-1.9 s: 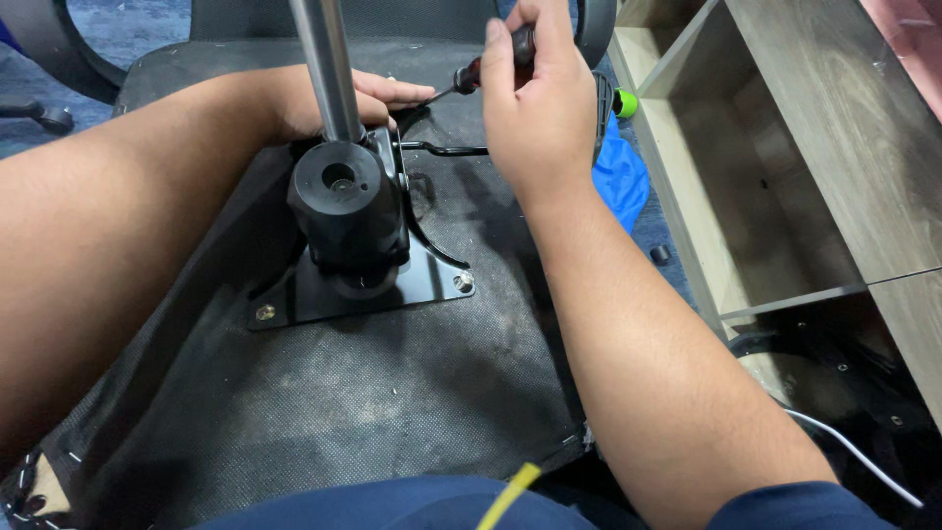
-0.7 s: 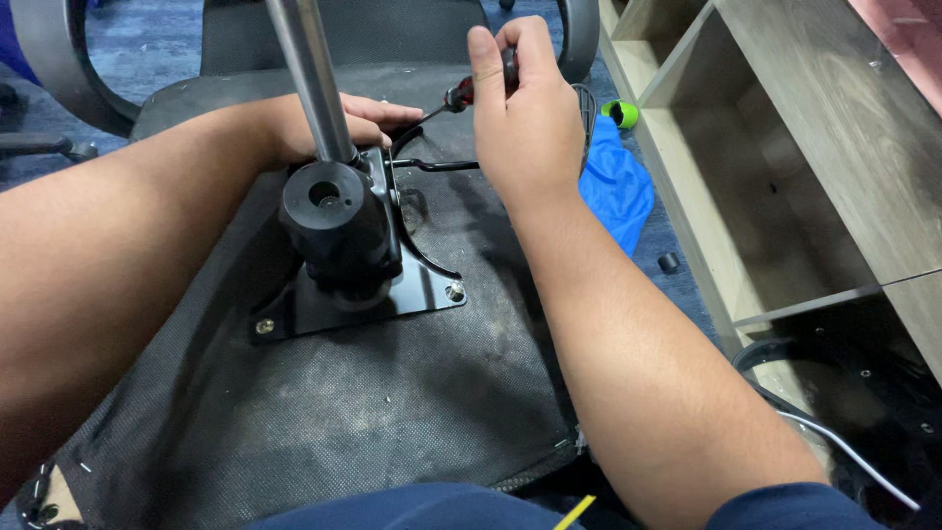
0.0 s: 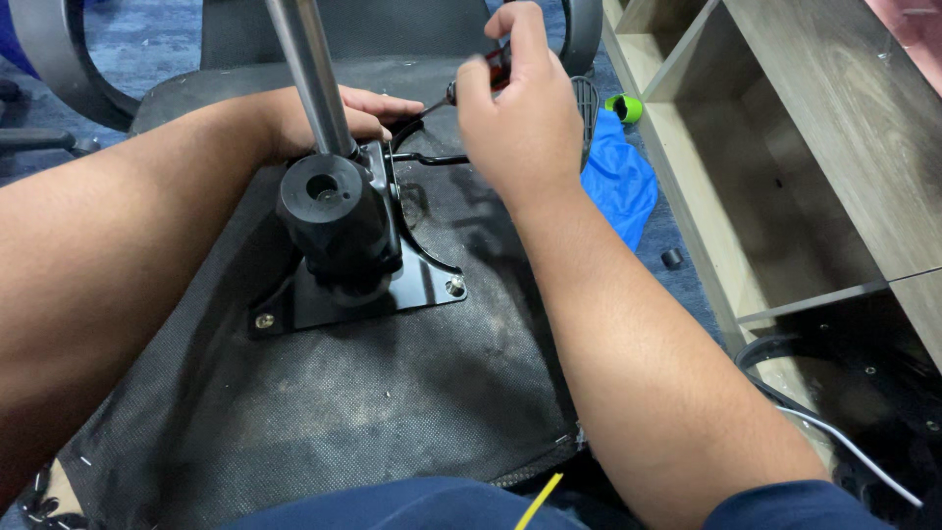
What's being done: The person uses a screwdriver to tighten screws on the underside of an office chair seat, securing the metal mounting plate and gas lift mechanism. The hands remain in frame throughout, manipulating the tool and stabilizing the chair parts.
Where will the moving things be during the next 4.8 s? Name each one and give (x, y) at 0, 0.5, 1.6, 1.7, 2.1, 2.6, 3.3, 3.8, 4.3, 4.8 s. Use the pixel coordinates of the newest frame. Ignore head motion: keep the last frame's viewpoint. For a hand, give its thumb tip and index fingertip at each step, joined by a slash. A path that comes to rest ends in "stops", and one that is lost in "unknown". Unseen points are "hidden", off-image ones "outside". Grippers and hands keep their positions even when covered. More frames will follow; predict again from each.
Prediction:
right hand: (478, 58)/(497, 32) (481, 47)/(495, 54) (489, 38)/(506, 22) (489, 46)/(508, 29) (495, 32)/(506, 28) (478, 66)/(499, 35) (494, 44)/(503, 54) (484, 60)/(501, 34) (477, 86)/(501, 26) (498, 43)/(509, 56)

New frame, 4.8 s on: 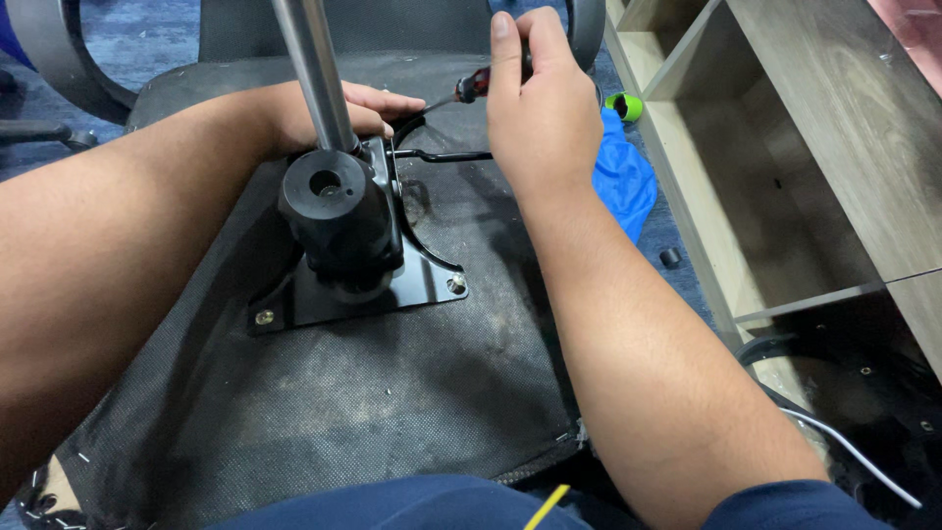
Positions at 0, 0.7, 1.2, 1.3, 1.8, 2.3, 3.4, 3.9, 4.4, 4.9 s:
red and black screwdriver: (471, 85) (487, 72) (469, 49) (462, 42) (475, 86) (470, 93) (464, 100) (461, 99) (473, 86) (479, 77)
left hand: (386, 135)/(418, 104) (368, 102)/(391, 89) (308, 125)/(325, 125) (299, 132)/(319, 134) (296, 154)/(312, 135) (312, 157)/(304, 162) (311, 152)/(294, 184) (305, 158)/(310, 179) (303, 157)/(307, 177) (293, 152)/(285, 185)
right hand: (504, 31)/(515, 45) (473, 62)/(513, 1) (488, 36)/(518, 3) (484, 25)/outside (559, 21)/(556, 23) (551, 23)/(547, 27) (526, 34)/(526, 36) (532, 30)/(531, 29) (561, 31)/(554, 33) (587, 25)/(578, 22)

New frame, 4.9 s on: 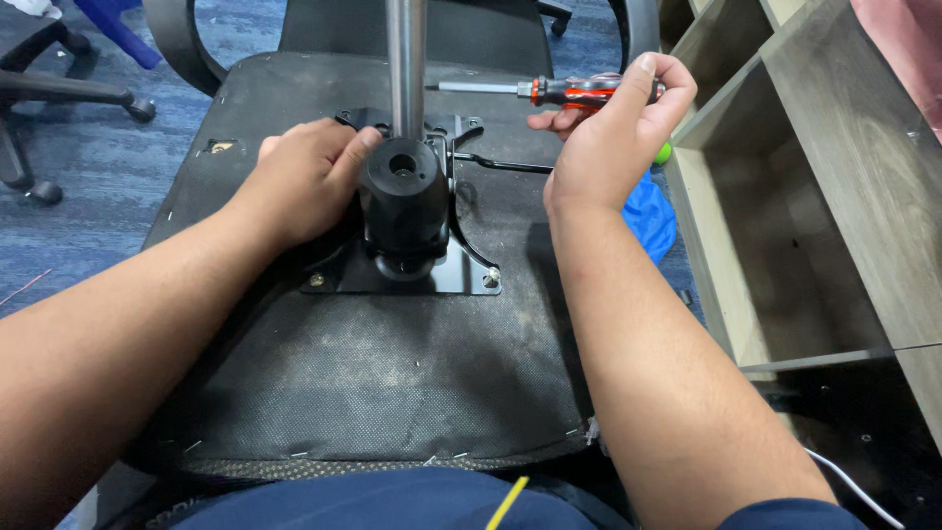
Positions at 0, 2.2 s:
red and black screwdriver: (545, 91) (483, 84)
left hand: (368, 137)/(350, 167) (500, 121)/(522, 34)
right hand: (650, 58)/(640, 55) (544, 41)/(556, 43)

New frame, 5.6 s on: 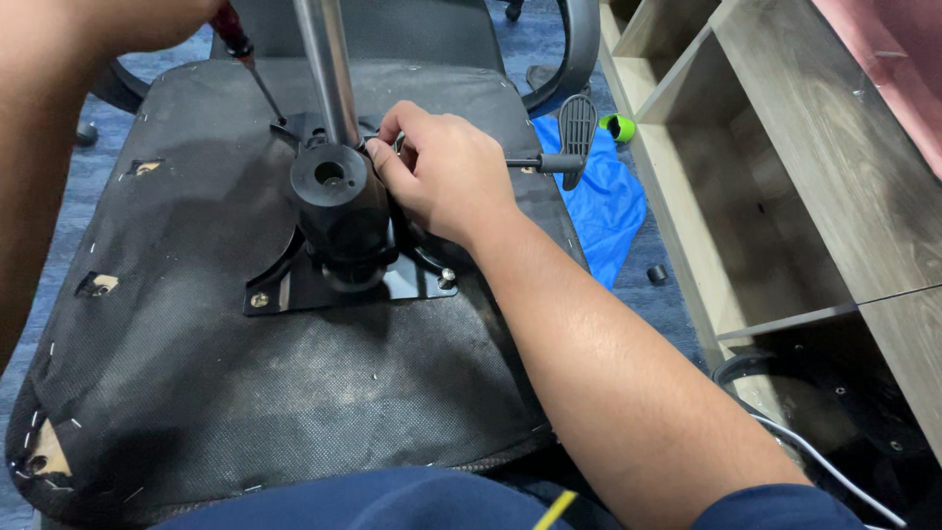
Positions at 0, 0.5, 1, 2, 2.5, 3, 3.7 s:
red and black screwdriver: (235, 40) (237, 44) (234, 47) (234, 48) (229, 48) (224, 49) (243, 58)
left hand: outside/(212, 13) outside/(219, 15) outside/(189, 15) outside/(197, 13) unknown

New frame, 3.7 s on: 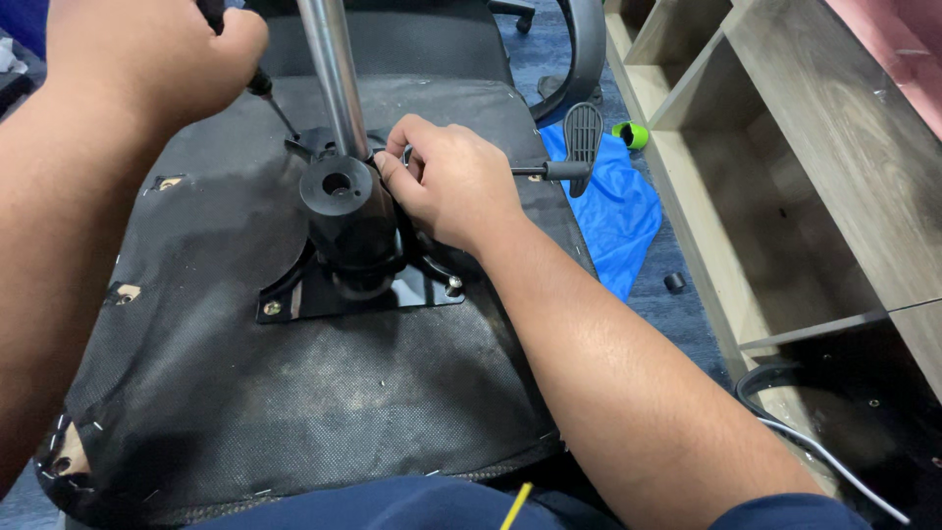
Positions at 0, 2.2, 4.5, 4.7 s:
red and black screwdriver: (256, 79) hidden (238, 69) (237, 69)

